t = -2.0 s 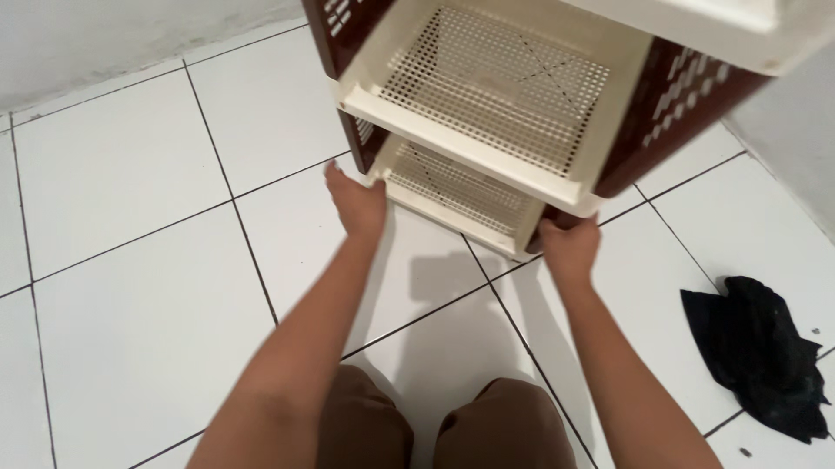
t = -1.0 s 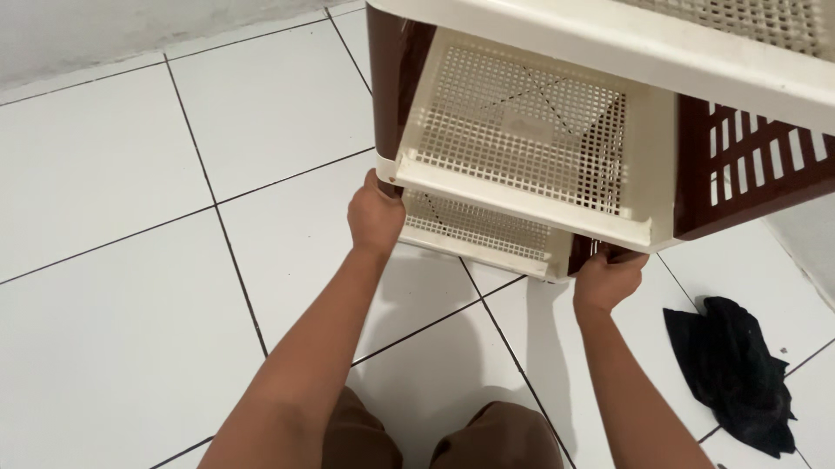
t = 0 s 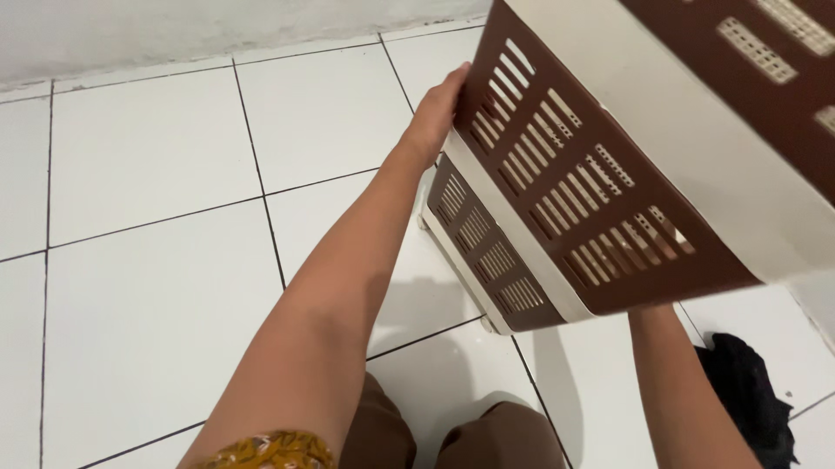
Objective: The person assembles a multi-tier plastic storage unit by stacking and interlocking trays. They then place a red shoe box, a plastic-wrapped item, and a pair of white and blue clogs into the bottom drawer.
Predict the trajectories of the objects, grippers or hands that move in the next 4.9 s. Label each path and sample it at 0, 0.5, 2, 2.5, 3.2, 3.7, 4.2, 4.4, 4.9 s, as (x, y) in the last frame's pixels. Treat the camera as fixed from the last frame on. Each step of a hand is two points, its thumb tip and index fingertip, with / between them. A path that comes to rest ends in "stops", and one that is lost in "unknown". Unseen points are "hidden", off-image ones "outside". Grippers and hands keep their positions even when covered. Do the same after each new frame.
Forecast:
cream and brown plastic tiered rack: (613, 156) (621, 151) (614, 139) (613, 124) (595, 145) (561, 174) (527, 203) (549, 181) (554, 173)
left hand: (463, 64)/(481, 73) (464, 72)/(485, 108) (462, 82)/(434, 75) (457, 87)/(448, 92) (455, 88)/(447, 89) unknown
right hand: (646, 212)/(629, 207) (678, 237)/(657, 225) (495, 179)/(509, 146) (477, 172)/(483, 126) (476, 170)/(483, 122) unknown

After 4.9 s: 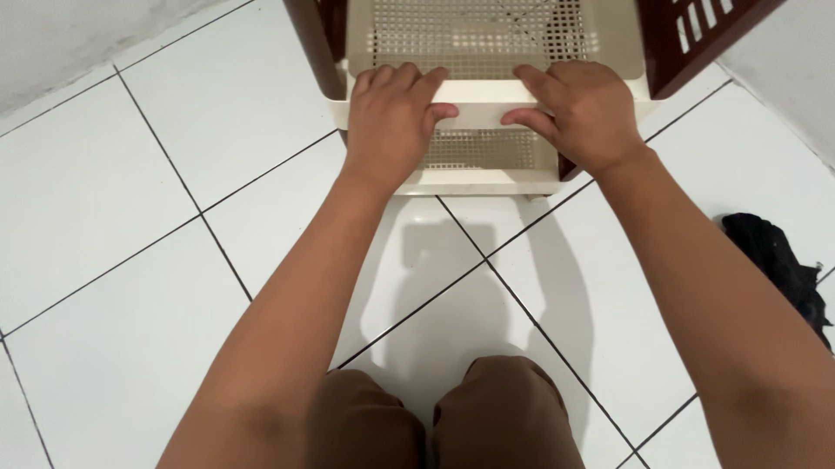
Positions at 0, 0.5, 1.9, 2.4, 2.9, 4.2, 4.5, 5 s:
cream and brown plastic tiered rack: (496, 59) outside outside outside outside (665, 24) (681, 11) outside

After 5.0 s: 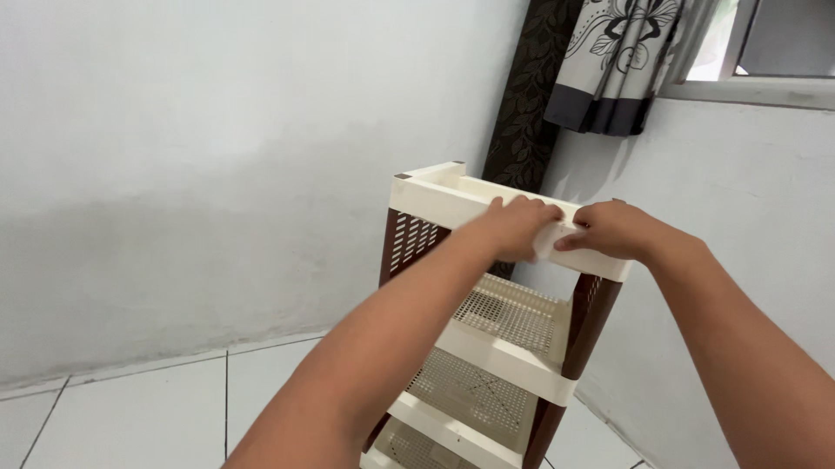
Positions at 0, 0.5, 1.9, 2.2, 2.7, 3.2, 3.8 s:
cream and brown plastic tiered rack: (489, 339) (490, 332) (516, 336) (481, 329) (476, 334) stops
left hand: (525, 251)/(553, 215) (487, 231)/(513, 219) (522, 198)/(507, 211) (472, 180)/(456, 186) (501, 199)/(444, 181) (428, 185)/(416, 167) (476, 228)/(472, 222)
right hand: (558, 247)/(578, 236) (529, 245)/(546, 242) (527, 240)/(566, 232) (560, 251)/(556, 222) (531, 257)/(530, 210) (504, 246)/(509, 224) (465, 237)/(498, 235)

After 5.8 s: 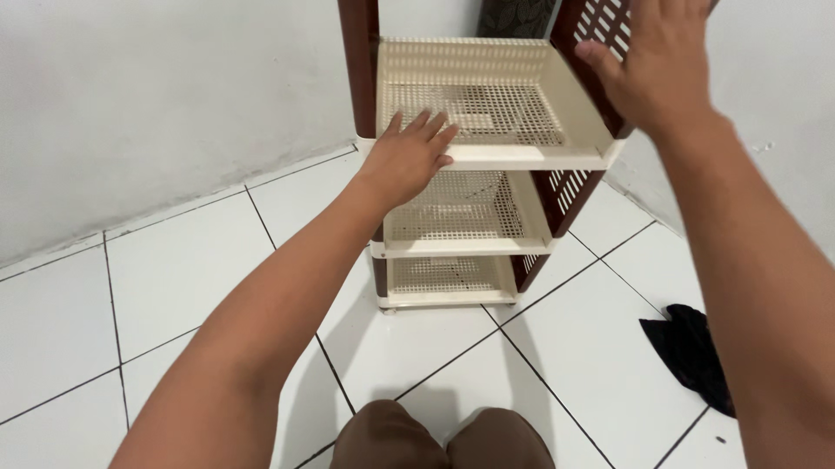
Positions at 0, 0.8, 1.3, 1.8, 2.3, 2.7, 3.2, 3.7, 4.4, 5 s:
cream and brown plastic tiered rack: (476, 150) (473, 155) (472, 149) (474, 153) (473, 143) (477, 142) (462, 150) (455, 154) (404, 161) (411, 174)
left hand: (450, 157)/(456, 123) (434, 152)/(449, 130) (430, 146)/(446, 126) (420, 160)/(448, 127) (423, 246)/(446, 223) (416, 249)/(447, 220) (419, 235)/(420, 225) (424, 234)/(424, 220) (466, 266)/(453, 266) (483, 265)/(472, 271)

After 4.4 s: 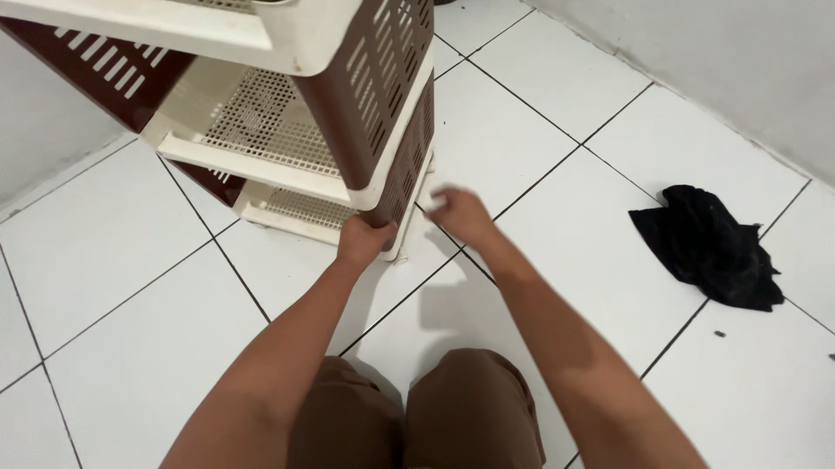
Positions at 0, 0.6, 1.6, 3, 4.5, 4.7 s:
cream and brown plastic tiered rack: (287, 104) (293, 122) (310, 95) (315, 88) outside outside
left hand: (395, 224)/(385, 224) (407, 223)/(398, 231) (446, 216)/(438, 222) (307, 176)/(306, 154) outside outside
right hand: (429, 216)/(430, 199) (394, 281)/(400, 259) (430, 236)/(432, 229) (356, 162)/(368, 133) outside outside

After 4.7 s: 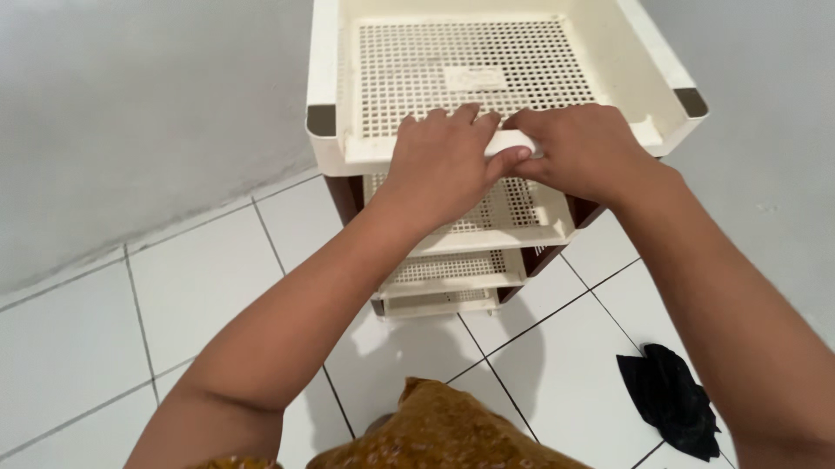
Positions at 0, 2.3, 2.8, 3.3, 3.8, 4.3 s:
cream and brown plastic tiered rack: (476, 176) (625, 264) (611, 248) (550, 258) stops
right hand: (506, 164)/(516, 131) (692, 188)/(758, 193) (753, 223)/(799, 241) (786, 440)/outside outside outside

